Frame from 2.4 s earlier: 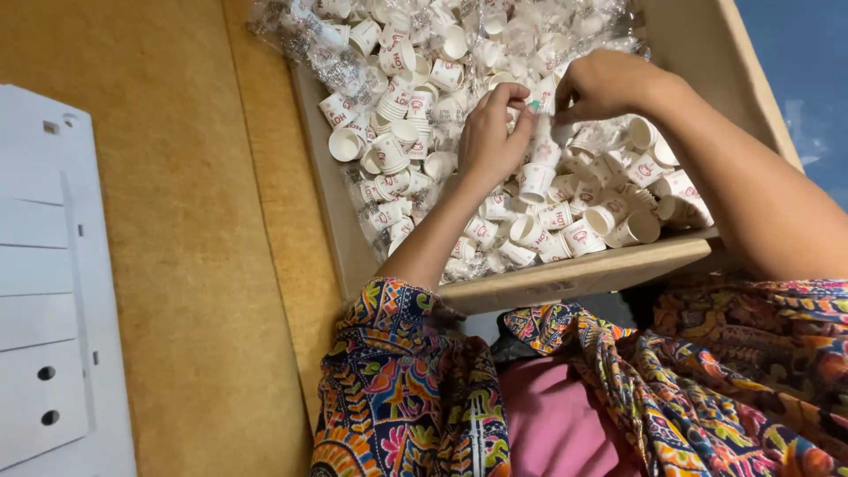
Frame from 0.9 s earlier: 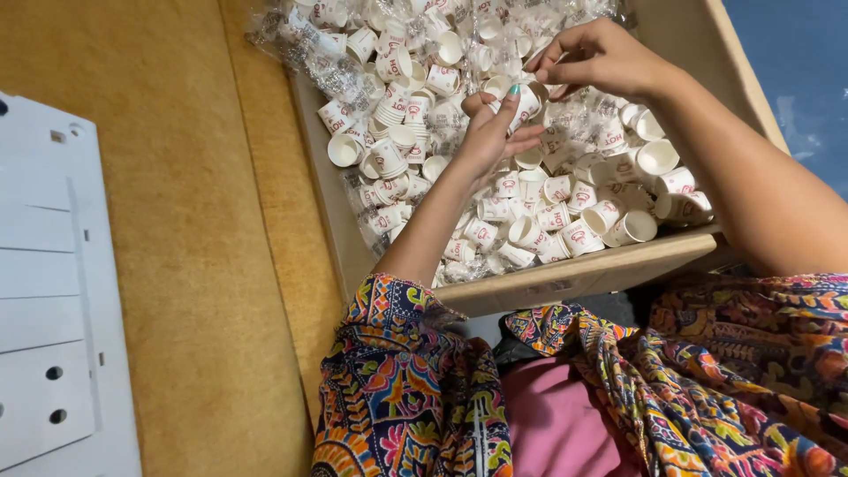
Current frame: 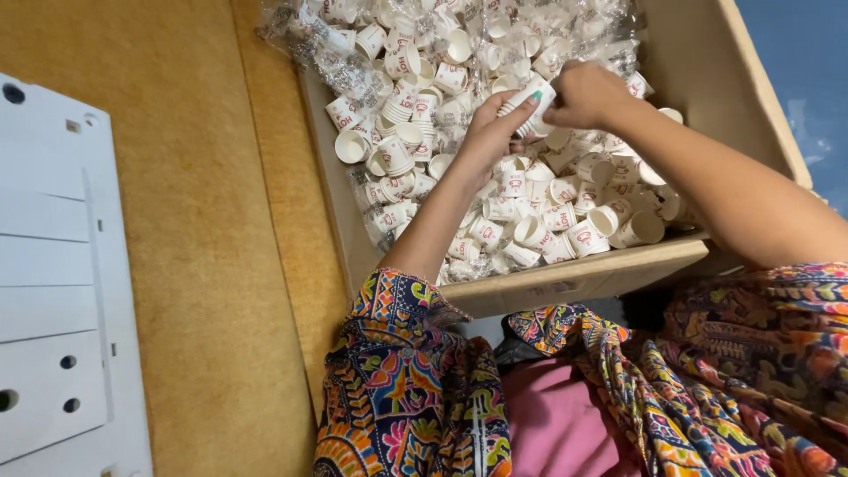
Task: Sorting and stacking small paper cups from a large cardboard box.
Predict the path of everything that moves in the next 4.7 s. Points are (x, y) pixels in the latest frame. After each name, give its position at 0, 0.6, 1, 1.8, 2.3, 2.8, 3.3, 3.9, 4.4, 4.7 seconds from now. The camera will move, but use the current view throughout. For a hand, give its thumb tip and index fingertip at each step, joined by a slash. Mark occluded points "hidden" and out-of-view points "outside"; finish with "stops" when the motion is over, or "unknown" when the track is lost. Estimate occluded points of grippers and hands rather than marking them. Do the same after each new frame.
stack of white paper cups: (529, 106) (532, 105) (519, 98) (539, 111) (509, 93) (529, 93) (533, 108) (491, 78) (500, 78) (507, 82)
small white paper cup: hidden hidden hidden hidden hidden (572, 64) (545, 84) hidden hidden hidden
left hand: (532, 101)/(526, 96) (539, 109)/(537, 108) (522, 91)/(521, 93) (544, 104)/(536, 94) (507, 82)/(508, 81) (533, 89)/(531, 78) (535, 89)/(538, 93) (473, 63)/(487, 67) (487, 64)/(502, 67) (491, 63)/(505, 70)
right hand: (551, 122)/(565, 111) (558, 75)/(554, 56) (535, 116)/(537, 110) (561, 111)/(524, 89) (549, 198)/(542, 181) (570, 97)/(561, 51) (546, 106)/(517, 71) (554, 165)/(542, 158) (534, 186)/(524, 167) (509, 173)/(497, 152)

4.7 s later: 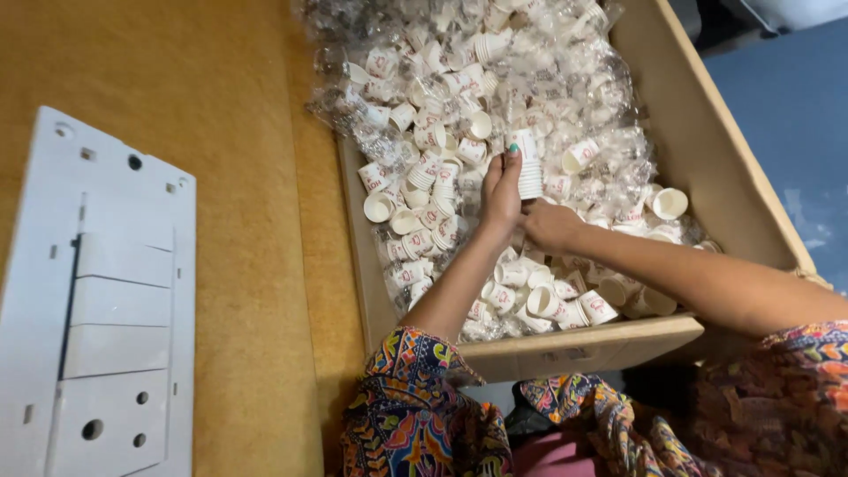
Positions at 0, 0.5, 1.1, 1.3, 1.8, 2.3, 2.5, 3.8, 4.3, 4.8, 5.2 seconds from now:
stack of white paper cups: (525, 164) (530, 168) (552, 183) (567, 194) (553, 185) (523, 166) (522, 169) (560, 200) (544, 181) (543, 180) (534, 176)
small white paper cup: hidden hidden (594, 175) (586, 147) (560, 159) hidden hidden hidden hidden hidden hidden
small white paper cup: hidden hidden hidden hidden hidden hidden hidden hidden (557, 228) (550, 143) (536, 141)
left hand: (511, 149)/(523, 154) (519, 154)/(533, 160) (544, 164)/(556, 170) (563, 175)/(575, 180) (547, 163)/(552, 159) (514, 147)/(524, 155) (512, 149)/(525, 156) (567, 179)/(557, 175) (538, 161)/(544, 171) (538, 168)/(540, 177) (533, 158)/(539, 162)
right hand: (527, 243)/(515, 223) (538, 212)/(531, 183) (604, 176)/(607, 160) (596, 147)/(611, 135) (577, 156)/(570, 135) (536, 226)/(527, 216) (537, 243)/(530, 239) (556, 143)/(535, 154) (564, 231)/(560, 222) (581, 139)/(574, 133) (561, 191)/(578, 166)

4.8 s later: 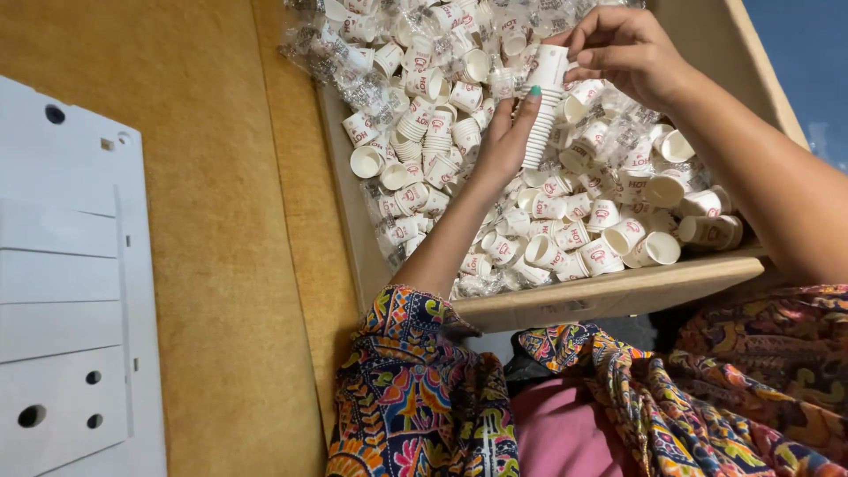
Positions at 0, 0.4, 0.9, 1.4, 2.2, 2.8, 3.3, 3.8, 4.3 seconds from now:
stack of white paper cups: (541, 111) (530, 106) (545, 118) (536, 112) (522, 107) (539, 135) (523, 101) (529, 99) (534, 105)
small white paper cup: hidden hidden (586, 62) (543, 64) hidden hidden hidden hidden hidden
left hand: (535, 97)/(538, 107) (530, 85)/(536, 90) (543, 98)/(551, 107) (536, 94)/(538, 95) (520, 88)/(511, 75) (554, 112)/(543, 94) (525, 88)/(510, 68) (528, 87)/(517, 66) (535, 93)/(528, 69)
right hand: (586, 59)/(579, 51) (561, 123)/(581, 94) (585, 81)/(605, 42) (577, 51)/(569, 38) (595, 189)/(587, 173) (570, 80)/(555, 68) (568, 132)/(561, 119) (545, 163)/(551, 134) (567, 82)/(584, 24)

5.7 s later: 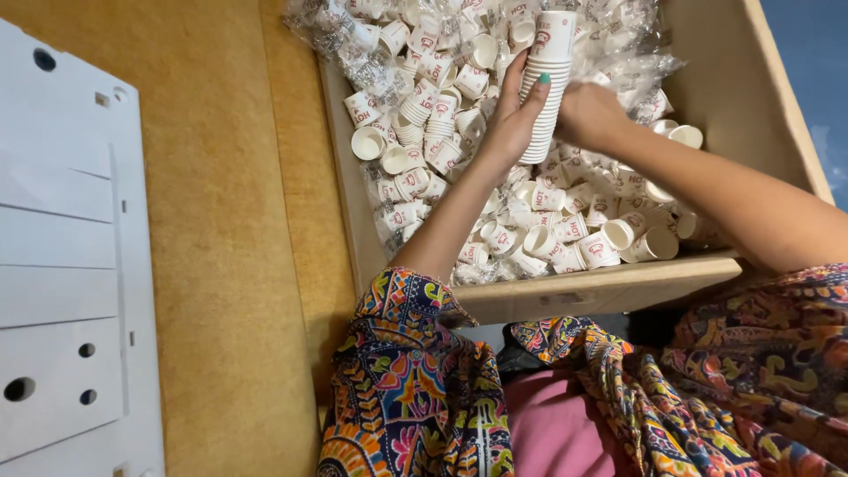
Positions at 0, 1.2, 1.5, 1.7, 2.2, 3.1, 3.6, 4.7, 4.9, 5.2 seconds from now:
stack of white paper cups: (546, 87) (546, 101) (548, 100) (546, 104) (559, 119) (541, 103) (558, 79) outside outside outside
small white paper cup: hidden hidden hidden hidden (598, 49) (549, 47) hidden hidden hidden hidden
left hand: (543, 81)/(528, 51) (544, 94)/(531, 58) (543, 92)/(529, 56) (540, 98)/(525, 61) (557, 114)/(551, 77) (540, 97)/(522, 58) (539, 107)/(528, 56) (591, 110)/(555, 50) (591, 112)/(561, 58) (589, 103)/(561, 61)
right hand: (553, 126)/(557, 110) (626, 14)/(608, 16) (572, 180)/(561, 161) (569, 192)/(559, 165) (617, 40)/(620, 52) (542, 97)/(562, 22) (549, 126)/outside (846, 160)/outside (807, 183)/outside (814, 190)/outside

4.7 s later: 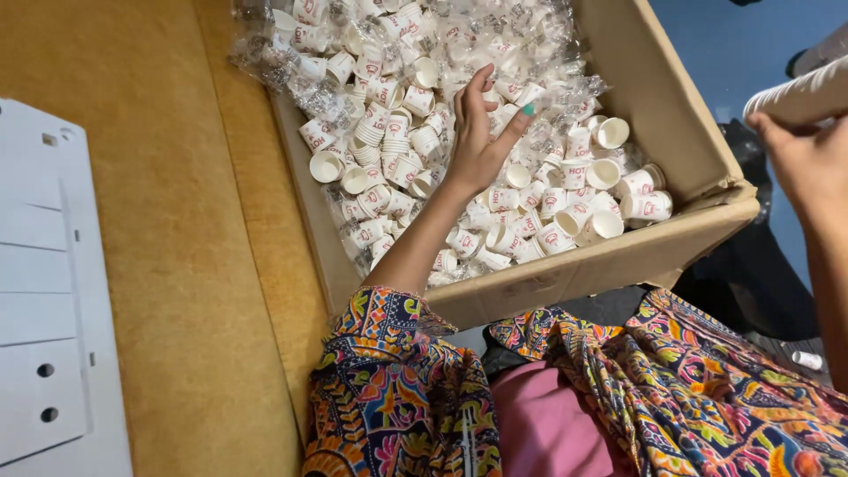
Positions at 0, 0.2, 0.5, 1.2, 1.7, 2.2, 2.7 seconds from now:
stack of white paper cups: (802, 95) (797, 114) (821, 91) stops
clear plastic wrapper: hidden hidden hidden (502, 68) (505, 77) (491, 53) (482, 20)
left hand: (527, 115)/(486, 66) (528, 116)/(494, 72) (526, 109)/(496, 75) (485, 102)/(458, 91) (500, 102)/(473, 86) (499, 101)/(476, 88) (494, 104)/(471, 92)
right hand: (772, 127)/(793, 105) (743, 153)/outside (746, 158)/outside (504, 136)/(487, 90) (531, 95)/(527, 82) (514, 86)/(511, 62) (514, 52)/(517, 22)

